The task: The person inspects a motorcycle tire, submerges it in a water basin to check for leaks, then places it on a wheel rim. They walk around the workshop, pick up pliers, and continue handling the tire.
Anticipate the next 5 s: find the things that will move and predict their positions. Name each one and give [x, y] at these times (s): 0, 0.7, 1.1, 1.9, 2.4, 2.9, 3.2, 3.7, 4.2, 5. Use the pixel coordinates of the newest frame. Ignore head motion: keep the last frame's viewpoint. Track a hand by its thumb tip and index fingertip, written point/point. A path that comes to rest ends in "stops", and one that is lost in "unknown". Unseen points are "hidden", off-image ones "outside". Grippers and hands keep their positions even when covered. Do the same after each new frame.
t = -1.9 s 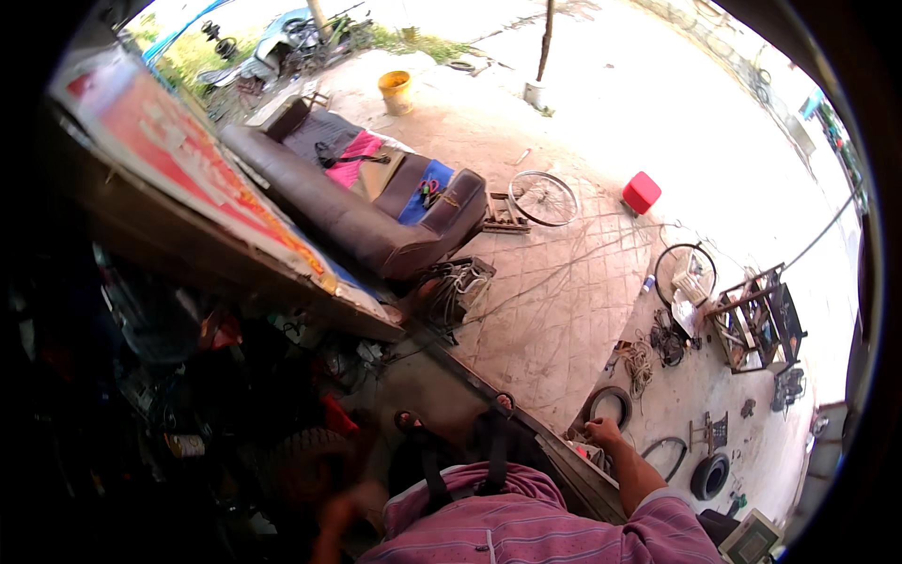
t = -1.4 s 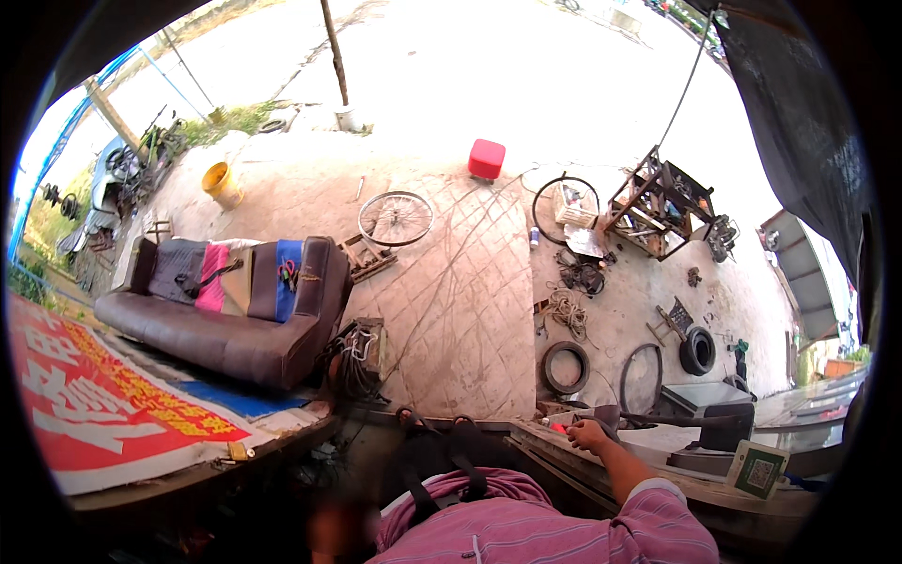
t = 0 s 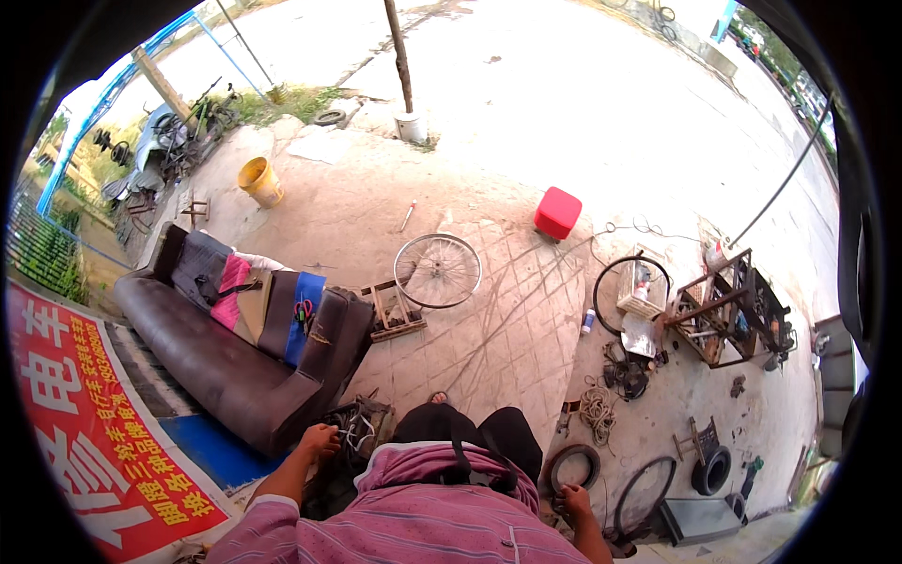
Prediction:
left hand: [332, 428]/[335, 433] [413, 347]/[413, 355] [416, 342]/[417, 352] [466, 266]/[469, 274] [439, 232]/[442, 238] [444, 214]/[450, 217] [451, 221]/[459, 221] [401, 225]/[405, 225] [366, 225]/[372, 223] [308, 310]/[321, 312]
right hand: [563, 488]/[560, 489] [625, 380]/[626, 383] [615, 294]/[614, 297] [565, 203]/[565, 207] [530, 158]/[529, 161] [493, 120]/[494, 123] [425, 106]/[426, 110] [377, 130]/[379, 128] [321, 153]/[323, 152] [302, 134]/[306, 134]

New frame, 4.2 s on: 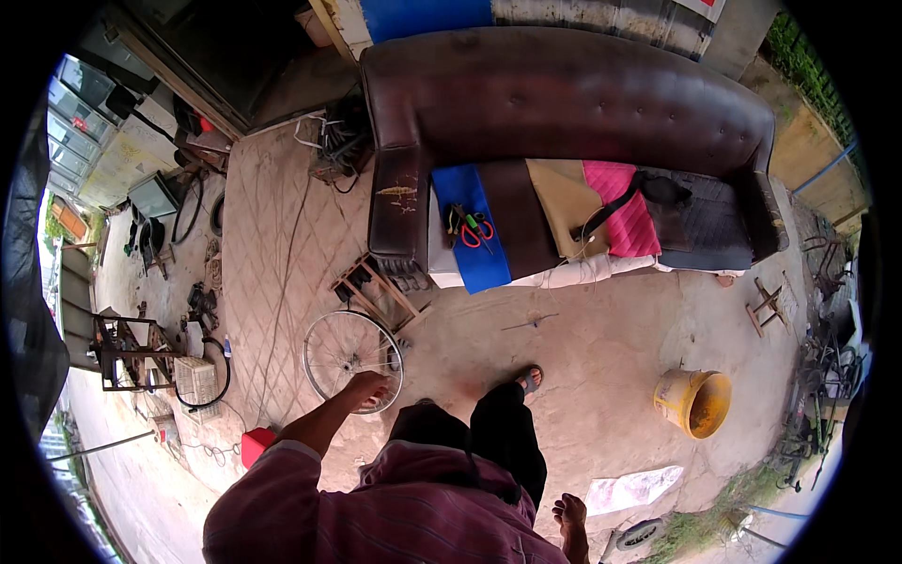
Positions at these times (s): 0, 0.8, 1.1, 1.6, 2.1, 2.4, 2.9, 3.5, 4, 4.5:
bunch of hand tools (red scissors, pliers, screwdriver): [469, 226] [469, 226] [473, 224] [477, 229] [477, 222] [477, 228] [477, 239] [471, 293] [428, 462] outside
left hand: [388, 377]/[386, 384] [477, 239]/[463, 247] [481, 223]/[452, 212] [473, 229]/[457, 215] [471, 216]/[465, 205] [475, 227]/[466, 216] [475, 236]/[471, 220] [461, 287]/[473, 280] [421, 455]/[427, 444] [457, 561]/[462, 559]
right hand: [564, 497]/[560, 501] [617, 521]/[613, 522] [605, 521]/[600, 524] [619, 464]/[613, 467] [631, 450]/[626, 453] [639, 437]/[634, 442] [647, 411]/[641, 416] [668, 333]/[665, 334] [622, 304]/[623, 305] [465, 436]/[466, 429]

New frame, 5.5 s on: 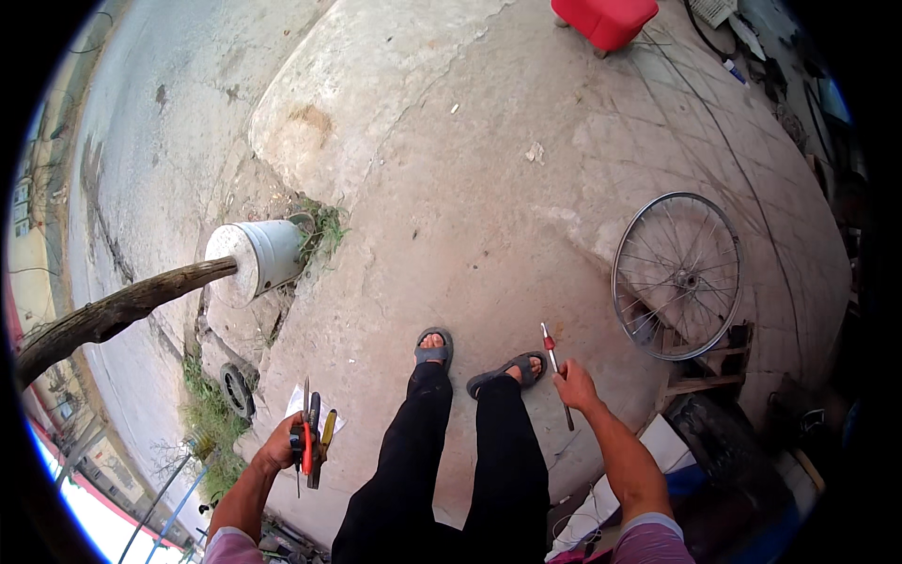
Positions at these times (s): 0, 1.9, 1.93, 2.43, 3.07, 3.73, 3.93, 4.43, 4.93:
bunch of hand tools (red scissors, pliers, screwdriver): [310, 440] outside outside hidden hidden hidden hidden hidden [844, 401]
slim metal wrench with red band: [557, 372] [750, 412] [747, 404] [821, 367] hidden hidden hidden hidden hidden
right hand: [555, 378]/[563, 375] [742, 407]/[740, 407] [739, 400]/[737, 400] [814, 375]/[813, 371] unknown

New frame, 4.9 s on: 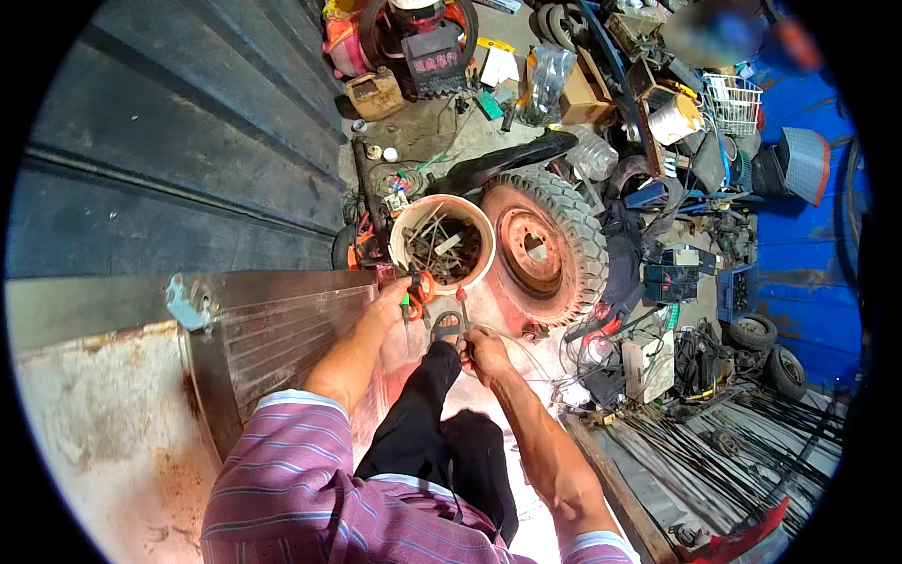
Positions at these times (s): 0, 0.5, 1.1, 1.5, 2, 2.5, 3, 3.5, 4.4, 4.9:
bunch of hand tools (red scissors, pliers, screwdriver): [419, 292] [419, 283] [441, 245] [441, 245] [441, 245] [441, 245] hidden hidden hidden hidden
black rubber inner tube: [505, 158] [505, 158] [505, 158] [541, 147] [531, 133] [592, 56] [719, 464] outside outside outside
left hand: [416, 275]/[417, 288] [422, 260]/[424, 265] [440, 222]/[434, 225] [504, 170]/[492, 157] [496, 129]/[485, 126] [574, 47]/[556, 42] [695, 397]/[719, 401] outside outside outside
right hand: [465, 334]/[461, 336] [513, 375]/[508, 376] [544, 484]/[541, 486] [520, 499]/[514, 502] [496, 489]/[489, 490] [504, 469]/[498, 468] [561, 483]/[551, 457] outside outside outside

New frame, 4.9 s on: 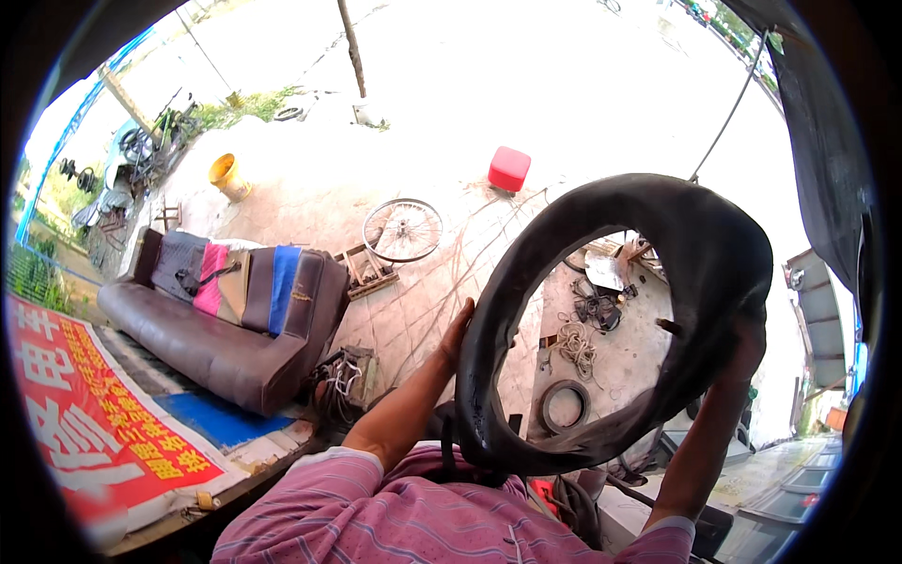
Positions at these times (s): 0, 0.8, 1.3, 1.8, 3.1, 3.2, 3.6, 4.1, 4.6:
black rubber inner tube: [613, 321] [482, 140] [489, 121] [461, 95] [415, 48] [415, 50] [437, 35] [458, 25] [458, 21]
left hand: [464, 298]/[501, 310] [380, 140]/[387, 133] [421, 123]/[418, 122] [413, 79]/[416, 83] [421, 27]/[418, 31] [414, 23]/[409, 25] [416, 53]/[413, 56] [438, 26]/[440, 31] [471, 10]/[472, 16]
right hand: [738, 321]/[735, 288] [588, 179]/[586, 168] [555, 140]/[553, 139] [520, 104]/[519, 107] [412, 56]/[409, 60] [421, 46]/[418, 51] [454, 28]/[448, 28] [486, 23]/[481, 25] [463, 27]/[464, 30]

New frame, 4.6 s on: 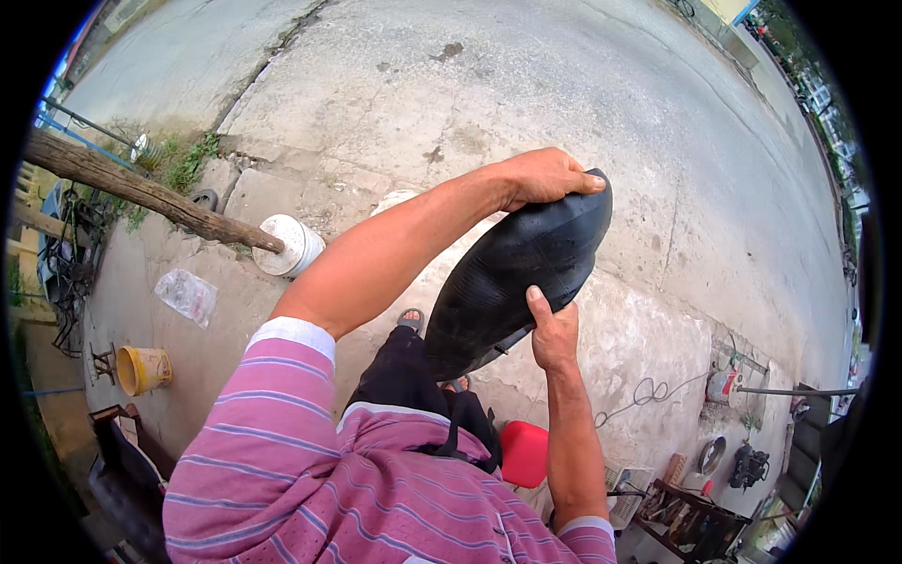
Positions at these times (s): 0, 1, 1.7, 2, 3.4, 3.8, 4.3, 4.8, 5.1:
black rubber inner tube: [521, 275] [556, 190] [561, 207] [609, 237] [640, 324] [638, 323] [633, 328] [633, 338] [641, 341]
left hand: [602, 183]/[589, 203] [508, 149]/[515, 167] [638, 200]/[619, 207] [524, 195]/[519, 199] [527, 231]/[550, 253] [521, 228]/[544, 250] [515, 224]/[538, 247] [511, 225]/[531, 245] [504, 228]/[524, 247]
right hand: [534, 289]/[533, 270] [670, 215]/[654, 201] [617, 263]/[621, 255] [702, 230]/[685, 229] [736, 488]/[741, 458] [721, 483]/[736, 449] [719, 474]/[731, 440] [718, 455]/[724, 423] [716, 459]/[725, 422]

